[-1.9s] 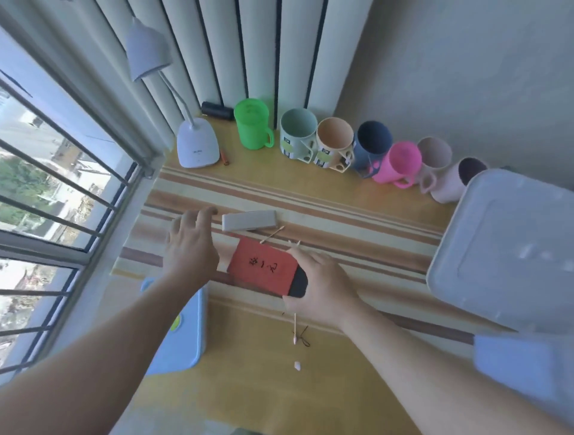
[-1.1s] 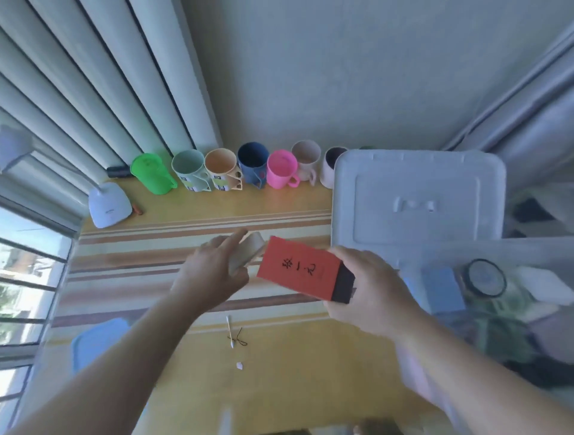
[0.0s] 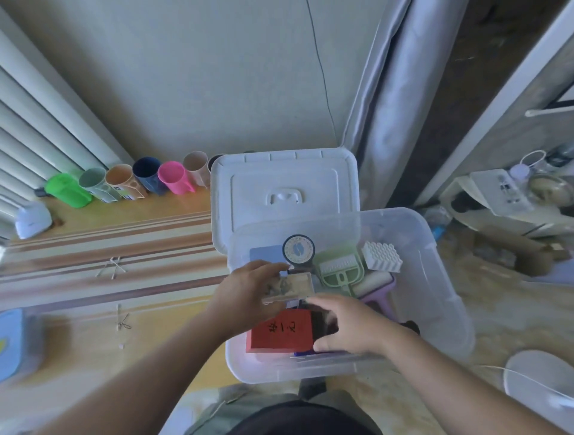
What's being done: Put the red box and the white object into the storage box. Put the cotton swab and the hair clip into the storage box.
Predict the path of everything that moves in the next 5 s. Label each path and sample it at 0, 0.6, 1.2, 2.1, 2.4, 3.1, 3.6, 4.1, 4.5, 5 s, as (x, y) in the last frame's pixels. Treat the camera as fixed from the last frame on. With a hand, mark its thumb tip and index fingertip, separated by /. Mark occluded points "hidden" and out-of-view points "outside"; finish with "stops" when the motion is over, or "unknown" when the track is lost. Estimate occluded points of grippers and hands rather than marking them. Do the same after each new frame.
red box with black end: (287, 330) (277, 310) (307, 330) (303, 324) stops
white rectangular case: (289, 287) (363, 307) (371, 310) hidden hidden hidden hidden hidden hidden hidden
bunch of cotton swabs: (113, 265) (113, 265) (113, 265) (113, 265) (113, 265) (113, 265) (90, 284) (100, 295) (103, 292) (102, 304)
single cotton swab: (118, 317) (118, 317) (118, 317) (118, 317) (116, 312) (111, 301) (117, 311) (72, 305) (88, 304) (89, 310)
thin dark hair clip: (123, 323) (123, 323) (123, 323) (123, 323) (127, 324) (109, 306) (115, 314) (91, 314) stops
left hand: (285, 304)/(289, 267) (348, 323)/(361, 281) (326, 327)/(337, 300) (104, 327)/(108, 307) (100, 334)/(127, 312) (96, 307)/(99, 306) (105, 321)/(100, 322) (80, 314)/(78, 317) (74, 306)/(78, 305) (75, 312)/(83, 311)
right hand: (315, 346)/(304, 297) (378, 319)/(368, 296) (385, 310)/(378, 299) (129, 307)/(131, 286) (133, 309)/(135, 297) (111, 272)/(121, 270) (84, 284)/(89, 281) (113, 285)/(104, 286) (104, 283)/(101, 288) (119, 297)/(103, 295)

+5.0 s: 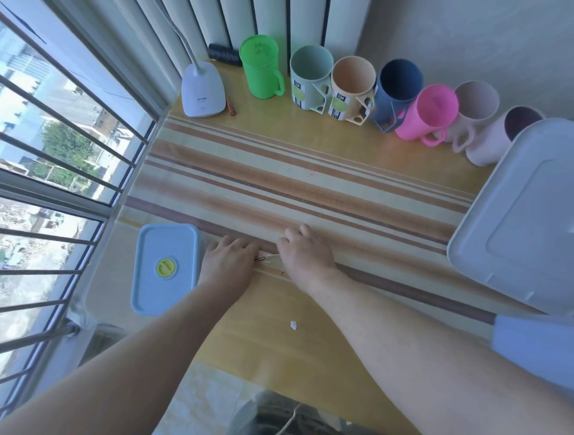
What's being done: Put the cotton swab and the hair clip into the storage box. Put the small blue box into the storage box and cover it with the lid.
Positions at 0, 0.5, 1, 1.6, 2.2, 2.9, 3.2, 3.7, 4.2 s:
bunch of cotton swabs: (274, 256) (463, 353) outside outside hidden hidden hidden hidden hidden
single cotton swab: (260, 258) (380, 273) outside outside hidden hidden hidden hidden hidden
thin dark hair clip: (260, 260) (378, 273) hidden hidden hidden hidden hidden hidden hidden
small blue box: (167, 268) (167, 268) (167, 268) (167, 268) (167, 268) (167, 268) (169, 262) (247, 289) (379, 285)
left hand: (248, 257)/(254, 257) (378, 278)/(370, 277) outside outside outside (189, 304)/(135, 260) (207, 287)/(154, 244) (225, 327)/(245, 262) (335, 327)/(380, 242)
right hand: (301, 262)/(288, 253) (437, 295)/(437, 304) outside outside outside (236, 309)/(229, 265) (231, 287)/(223, 250) (283, 317)/(253, 249) (396, 340)/(414, 231)

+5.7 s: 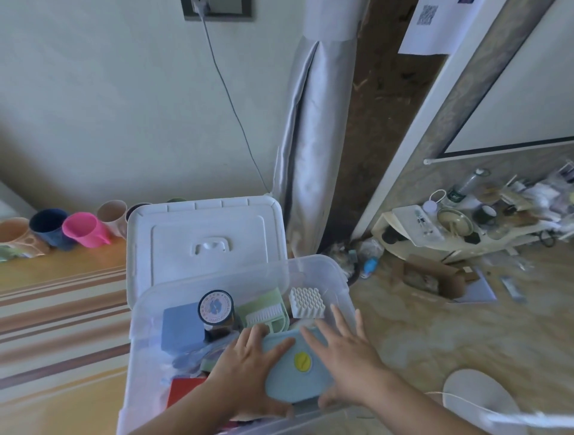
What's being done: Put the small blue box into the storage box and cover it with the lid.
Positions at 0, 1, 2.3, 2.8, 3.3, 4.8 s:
small blue box: (300, 363) hidden (308, 373) hidden hidden hidden
white storage box lid: (209, 247) (211, 255) (234, 306) (253, 343) (204, 345) (168, 334)
clear plastic storage box: (242, 345) (242, 345) (242, 345) (231, 367) (218, 391) (211, 364)
left hand: (296, 409)/(290, 336) (161, 263)/(143, 233) (128, 310)/(134, 268) (150, 353)/(143, 320) (88, 359)/(71, 325) outside/(105, 375)
right hand: (320, 398)/(302, 320) (270, 246)/(273, 227) (323, 277)/(327, 267) (330, 326)/(348, 295) (281, 323)/(304, 285) (199, 353)/(215, 308)

